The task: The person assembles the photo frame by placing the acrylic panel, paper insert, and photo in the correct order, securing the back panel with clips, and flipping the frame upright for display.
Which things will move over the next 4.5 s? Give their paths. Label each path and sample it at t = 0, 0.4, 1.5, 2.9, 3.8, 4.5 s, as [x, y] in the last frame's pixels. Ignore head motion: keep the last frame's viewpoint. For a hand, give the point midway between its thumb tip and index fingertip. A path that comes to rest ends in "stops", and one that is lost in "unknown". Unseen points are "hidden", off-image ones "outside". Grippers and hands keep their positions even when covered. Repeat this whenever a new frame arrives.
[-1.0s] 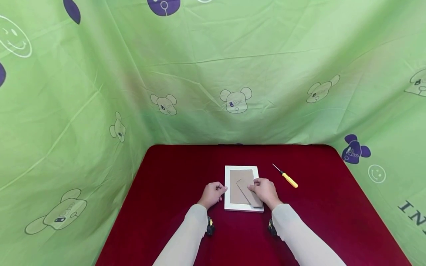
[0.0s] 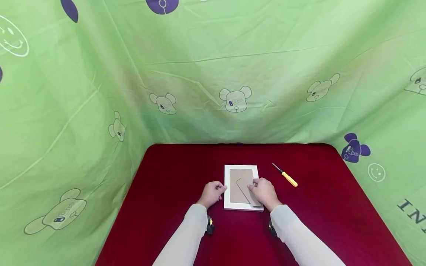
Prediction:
right hand: [257, 185] [257, 183] [257, 183] [251, 192] stops

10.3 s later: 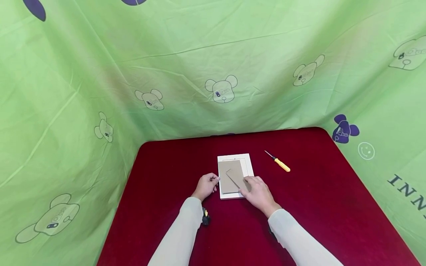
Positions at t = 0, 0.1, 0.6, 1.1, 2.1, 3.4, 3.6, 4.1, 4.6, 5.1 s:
right hand: [247, 185] [246, 185] [246, 185] [258, 175] [259, 184] stops

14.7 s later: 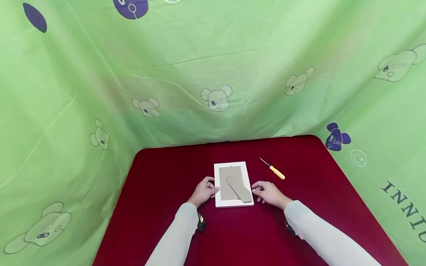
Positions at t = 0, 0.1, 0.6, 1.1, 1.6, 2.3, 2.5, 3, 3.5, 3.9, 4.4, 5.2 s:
yellow-handled screwdriver: [272, 168] [272, 168] [272, 168] [272, 168] [271, 168] [271, 166] [267, 163] [254, 163] [249, 165] stops
right hand: [257, 190] [259, 187] [267, 167] [272, 161] [274, 164] [274, 166] [269, 163] [256, 164] [246, 167] [244, 167] stops

